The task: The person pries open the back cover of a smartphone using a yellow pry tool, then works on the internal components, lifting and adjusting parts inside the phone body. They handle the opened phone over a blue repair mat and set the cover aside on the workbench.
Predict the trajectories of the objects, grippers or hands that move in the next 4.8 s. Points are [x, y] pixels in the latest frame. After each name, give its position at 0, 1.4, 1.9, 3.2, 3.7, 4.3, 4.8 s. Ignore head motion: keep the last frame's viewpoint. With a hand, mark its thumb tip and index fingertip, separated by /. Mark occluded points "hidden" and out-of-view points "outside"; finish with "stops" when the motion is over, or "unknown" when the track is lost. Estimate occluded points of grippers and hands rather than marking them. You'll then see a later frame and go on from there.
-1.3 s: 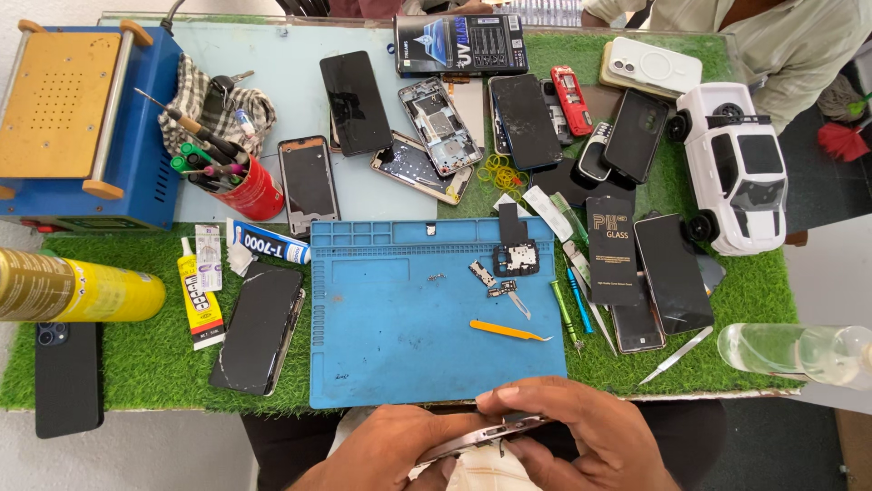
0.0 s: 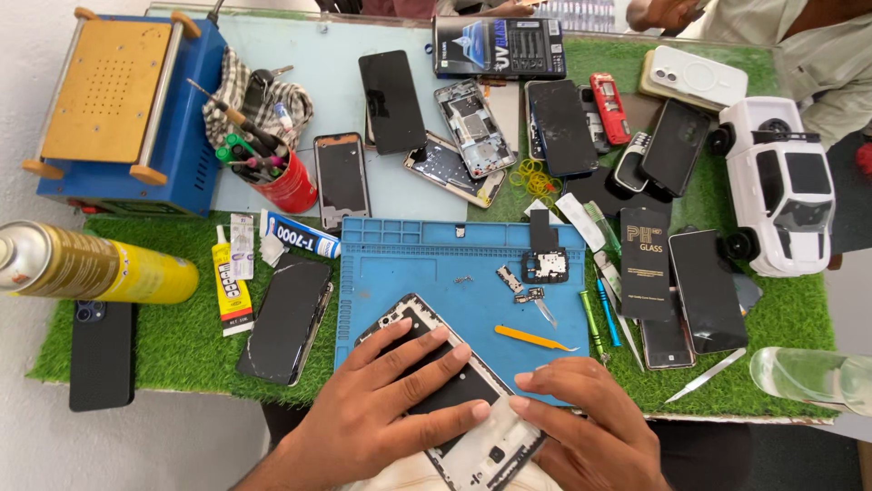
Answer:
opened smartphone body: [456, 402] [504, 376] [503, 373] [480, 369] [475, 368] [447, 362] [461, 356]
left hand: [435, 419]/[479, 406] [408, 350]/[405, 290] [449, 386]/[444, 307] [439, 377]/[434, 316] [438, 391]/[425, 315] [426, 391]/[409, 320] [431, 380]/[423, 320]
right hand: [512, 428]/[521, 394] [548, 382]/[534, 346] [548, 388]/[534, 350] [525, 372]/[500, 348] [519, 378]/[493, 354] [484, 370]/[463, 347] [494, 367]/[477, 341]

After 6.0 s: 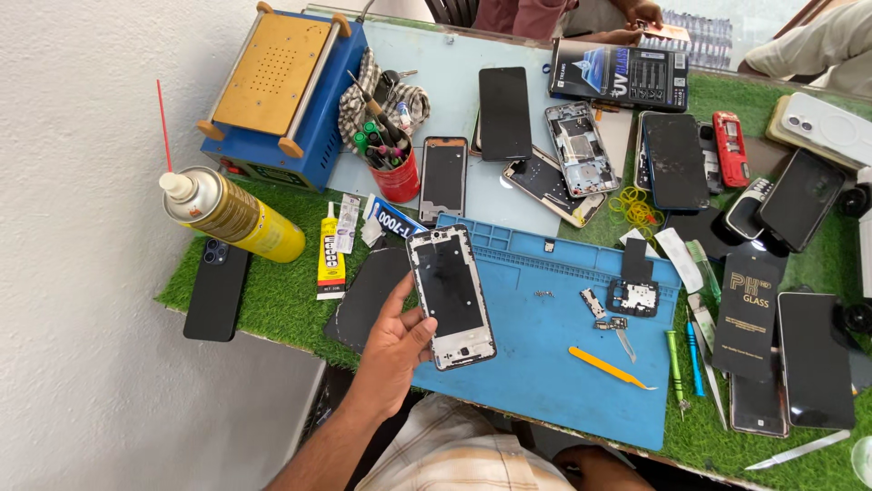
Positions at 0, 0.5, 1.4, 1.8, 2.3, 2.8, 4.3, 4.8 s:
opened smartphone body: [451, 296] [484, 297] [530, 348] [588, 374] [564, 378] [556, 379] [594, 400] [594, 400]
left hand: [433, 322]/[420, 274] [472, 339]/[450, 270] [507, 386]/[498, 317] [468, 368]/[478, 356] [410, 343]/[407, 334] [411, 343]/[410, 326] [558, 472]/[556, 432] [555, 482]/[548, 425]
right hand: [564, 474]/[554, 460] [574, 483]/[564, 466] [555, 377]/[549, 347] [625, 400]/[621, 373] [595, 375]/[587, 351] [583, 397]/[580, 360] [604, 451]/[589, 403] [579, 475]/[588, 427]

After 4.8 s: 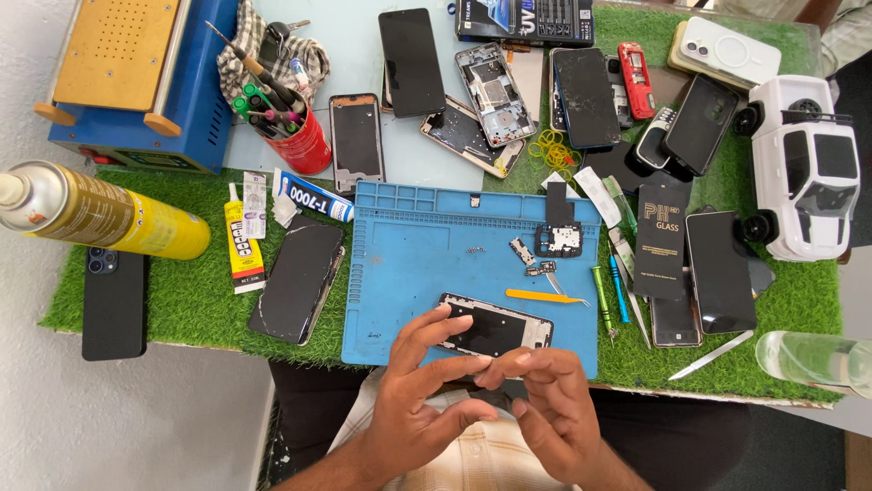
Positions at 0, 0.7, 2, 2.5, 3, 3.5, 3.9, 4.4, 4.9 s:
left hand: [495, 419]/[483, 368] [477, 392]/[476, 376] [469, 343]/[426, 269] [494, 350]/[514, 286] [477, 376]/[515, 318] [535, 312]/[561, 283] [534, 272]/[553, 255] [422, 348]/[422, 294] [426, 336]/[435, 292]
right hand: [518, 407]/[521, 362] [512, 419]/[511, 377] [491, 368]/[486, 332] [475, 376]/[468, 362] [459, 360]/[472, 320] [517, 263]/[517, 233] [478, 305]/[483, 248] [498, 371]/[499, 318] [510, 384]/[500, 339]

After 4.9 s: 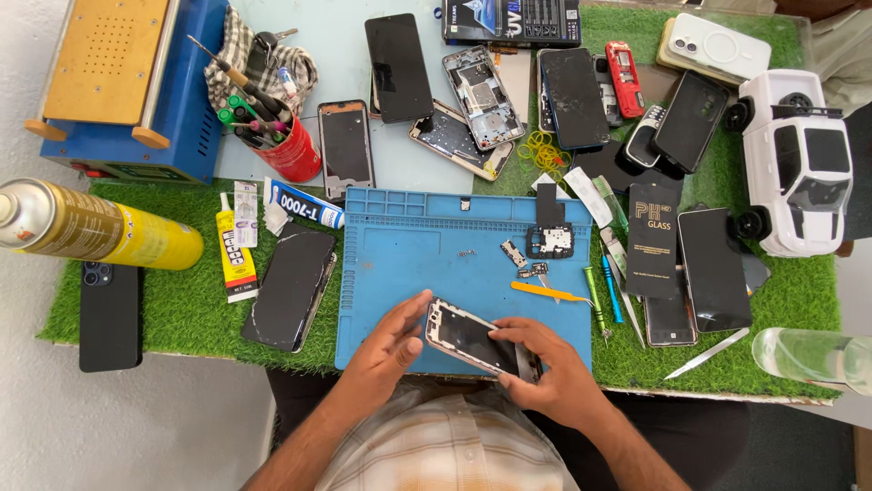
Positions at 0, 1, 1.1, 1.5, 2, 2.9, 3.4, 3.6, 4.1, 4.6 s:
opened smartphone body: [480, 342] [471, 314] stops
left hand: [419, 338]/[428, 294] [392, 314]/[412, 297] [392, 314]/[412, 296] [404, 316]/[411, 297] [406, 318]/[413, 285] stops
right hand: [505, 385]/[495, 339] [528, 343]/[533, 279] [522, 346]/[532, 278] [505, 361]/[530, 283] [510, 356]/[528, 294] [527, 324]/[533, 287] [524, 320]/[521, 291] [533, 316]/[533, 299] [526, 317]/[528, 283] [528, 321]/[526, 290]

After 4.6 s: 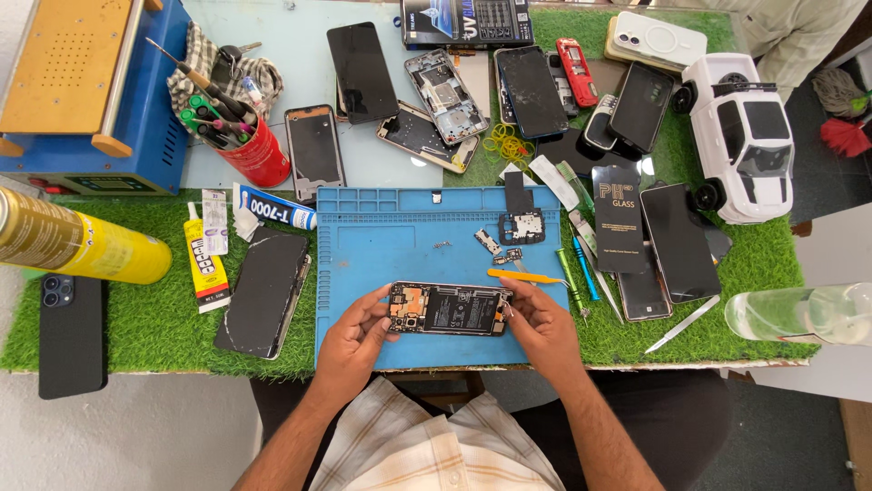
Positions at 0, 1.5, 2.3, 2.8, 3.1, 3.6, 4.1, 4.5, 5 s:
opened smartphone body: [448, 310] [405, 327] [443, 315] stops
left hand: [387, 321]/[392, 287] [339, 281]/[381, 243] [369, 326]/[367, 288] [372, 325]/[369, 286] stops
right hand: [507, 311]/[502, 281] [412, 410]/[449, 309] [477, 354]/[475, 276] [540, 308]/[540, 300] [534, 286]/[539, 283] [535, 286]/[545, 289] [514, 281]/[516, 281] [508, 296]/[514, 294] [434, 53]/[416, 9]

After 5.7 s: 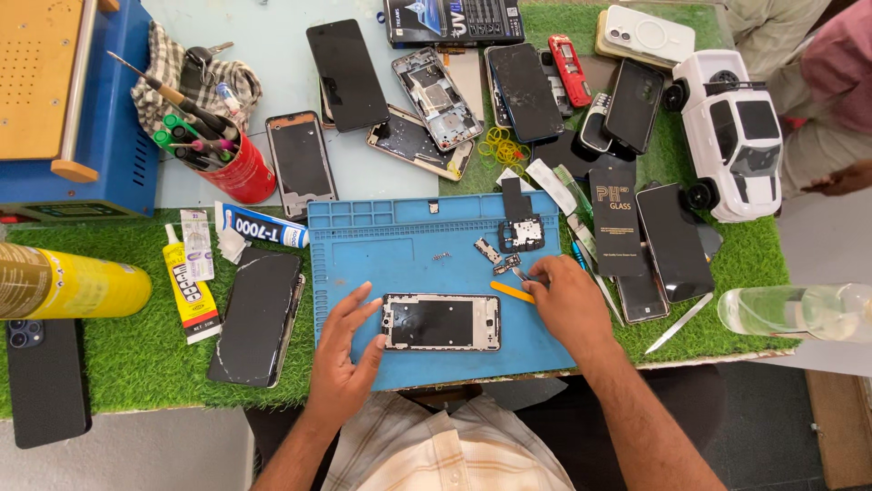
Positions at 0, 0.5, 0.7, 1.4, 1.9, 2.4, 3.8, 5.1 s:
opened smartphone body: [440, 323] [442, 322] [441, 324] [510, 217] [500, 207] stops
small thin metal blade: [520, 276] [532, 275] [555, 288] [535, 333] [539, 327] [541, 322] [539, 305] [512, 299]
left hand: [383, 338]/[379, 302] [433, 362]/[431, 294] [427, 361]/[434, 290] [482, 249]/[497, 180] [430, 246]/[431, 225] [424, 266]/[419, 226] [279, 316]/[212, 279] [383, 324]/[383, 296]
right hand: [528, 284]/[536, 276] [539, 286]/[548, 285] [556, 299]/[563, 297] [533, 340]/[543, 338] [539, 334]/[549, 330] [542, 330]/[551, 328] [537, 313]/[542, 306] [525, 317]/[524, 304]

